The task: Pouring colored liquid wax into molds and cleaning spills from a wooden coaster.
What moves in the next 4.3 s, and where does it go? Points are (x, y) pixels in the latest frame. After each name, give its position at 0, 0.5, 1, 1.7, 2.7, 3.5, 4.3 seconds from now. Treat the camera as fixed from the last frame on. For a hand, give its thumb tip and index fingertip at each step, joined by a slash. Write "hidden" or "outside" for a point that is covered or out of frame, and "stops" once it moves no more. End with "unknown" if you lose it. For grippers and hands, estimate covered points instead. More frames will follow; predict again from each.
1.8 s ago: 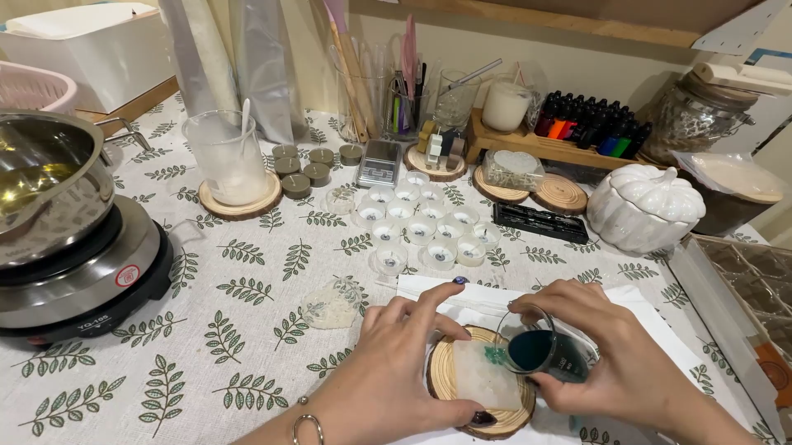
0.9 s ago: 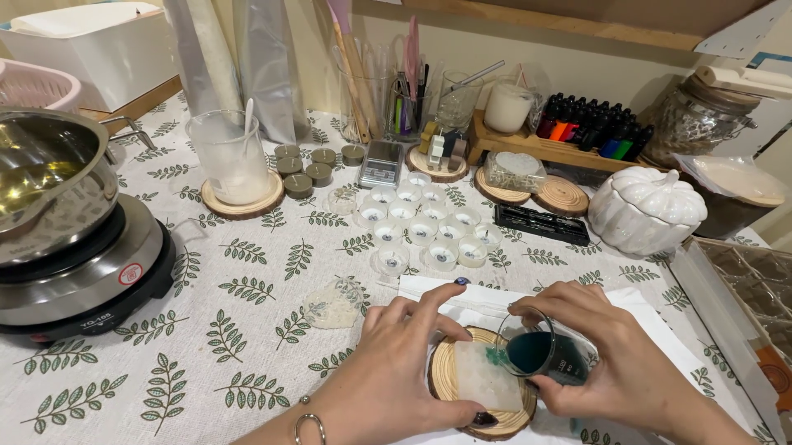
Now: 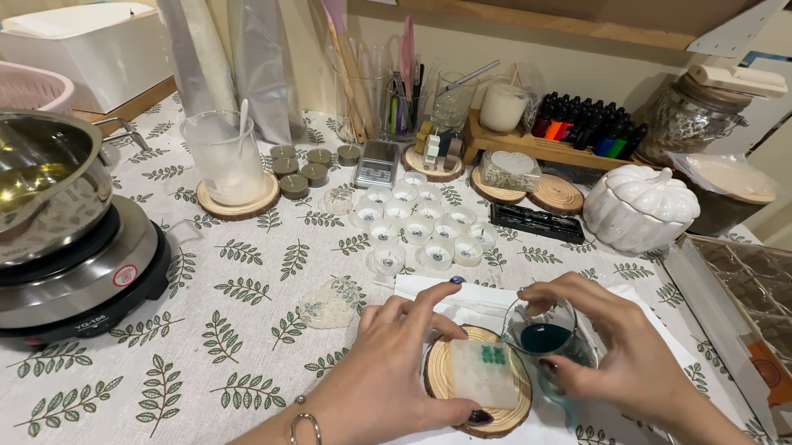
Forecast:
small glass beaker of teal wax: (549, 339) (564, 353) (557, 360) (556, 359) (563, 353) (548, 357) (545, 357)
right hand: (549, 363)/(524, 300) (565, 389)/(536, 314) (560, 399)/(532, 322) (557, 396)/(533, 323) (570, 385)/(538, 313) (550, 394)/(522, 321) (546, 395)/(522, 320)

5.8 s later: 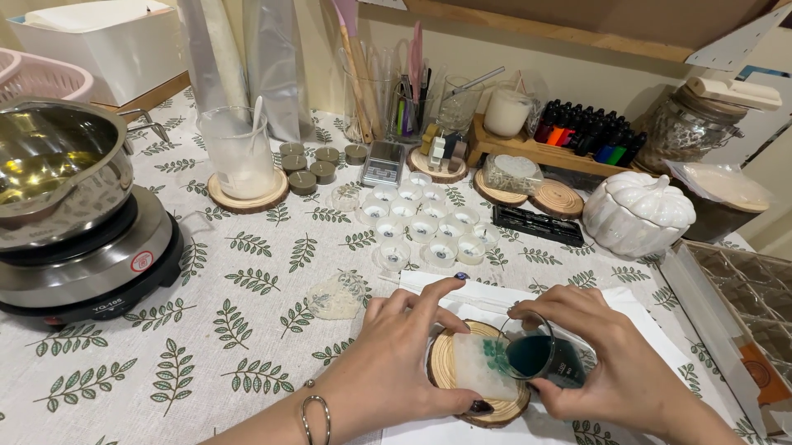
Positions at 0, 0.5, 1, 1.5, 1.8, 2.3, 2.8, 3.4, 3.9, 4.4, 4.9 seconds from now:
small glass beaker of teal wax: (543, 354) (542, 352) (557, 330) (540, 308) (524, 324) (520, 328) (520, 329) (526, 321) (516, 329) stops
right hand: (544, 388)/(520, 320) (542, 389)/(520, 318) (557, 353)/(538, 288) (557, 339)/(512, 275) (537, 359)/(494, 296) (527, 362)/(490, 298) (528, 362)/(489, 297) (539, 353)/(500, 288) (523, 364)/(489, 295) stops

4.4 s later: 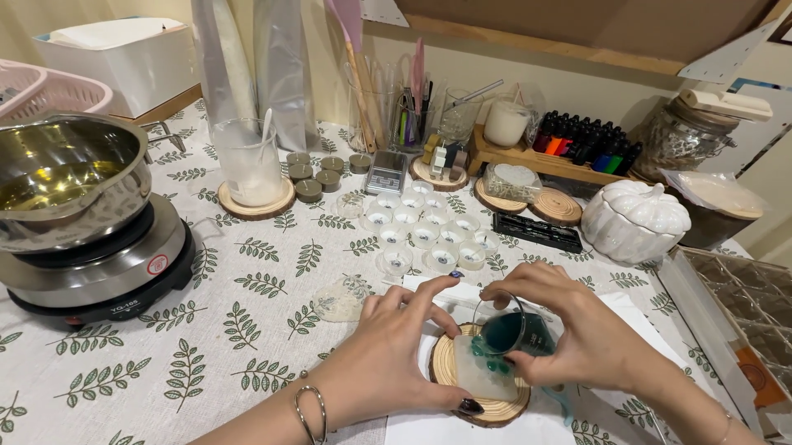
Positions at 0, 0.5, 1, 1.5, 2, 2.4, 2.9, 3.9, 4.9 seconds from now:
small glass beaker of teal wax: (514, 329) (514, 330) (514, 332) (512, 333) (512, 332) (521, 330) (530, 349) (545, 333) (526, 347)
right hand: (522, 362)/(486, 294) (523, 362)/(486, 296) (523, 364)/(486, 297) (522, 368)/(485, 297) (523, 365)/(488, 296) (532, 361)/(496, 291) (539, 382)/(506, 319) (549, 363)/(521, 297) (532, 380)/(499, 313)

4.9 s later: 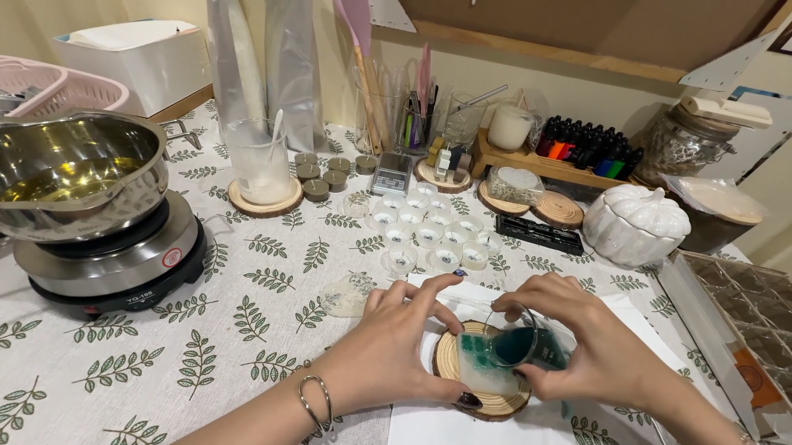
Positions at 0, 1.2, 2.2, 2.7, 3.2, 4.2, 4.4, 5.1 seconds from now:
small glass beaker of teal wax: (526, 342) (520, 341) (536, 354) (535, 357) (532, 355) (549, 360) stops
right hand: (532, 374)/(500, 309) (522, 374)/(497, 309) (542, 388)/(513, 325) (540, 391)/(511, 328) (536, 391)/(510, 326) (554, 394)/(523, 328) stops

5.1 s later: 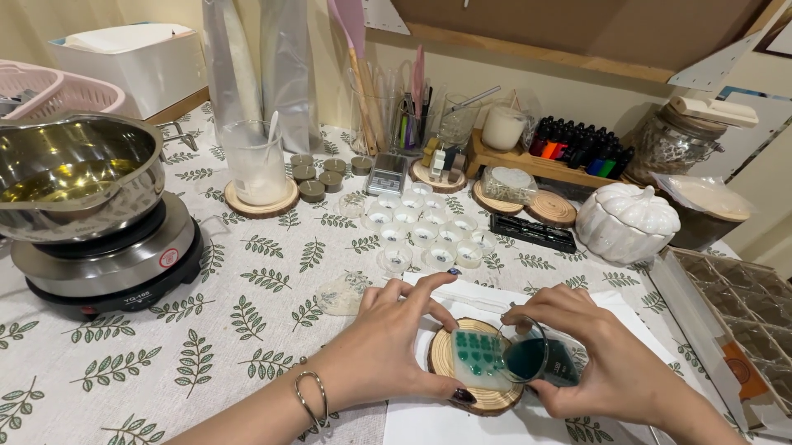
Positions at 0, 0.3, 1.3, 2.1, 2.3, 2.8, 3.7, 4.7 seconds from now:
small glass beaker of teal wax: (538, 356) (538, 356) (545, 350) (543, 358) (544, 358) (546, 356) (520, 354) (512, 353)
right hand: (544, 389)/(515, 328) (542, 389)/(514, 326) (560, 387)/(519, 317) (550, 398)/(515, 324) (551, 396)/(516, 323) (547, 392)/(516, 323) (526, 391)/(496, 316) (518, 391)/(490, 316)

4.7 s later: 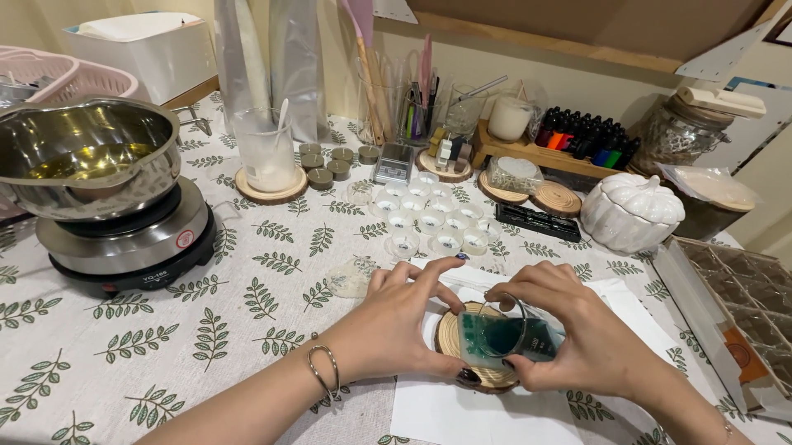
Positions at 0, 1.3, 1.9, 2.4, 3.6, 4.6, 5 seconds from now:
small glass beaker of teal wax: (516, 331) (558, 309) (559, 309) (565, 309) (563, 316) (714, 293) (705, 309)
left hand: (456, 380)/(457, 263) (454, 390)/(465, 266) (457, 388)/(465, 265) (457, 383)/(463, 267) (463, 400)/(472, 267) (566, 288)/(563, 289) (588, 295)/(570, 285)
right hand: (522, 366)/(495, 297) (581, 310)/(537, 261) (590, 311)/(545, 254) (594, 301)/(554, 257) (601, 311)/(548, 259) (776, 295)/(722, 236) (741, 322)/(716, 262)

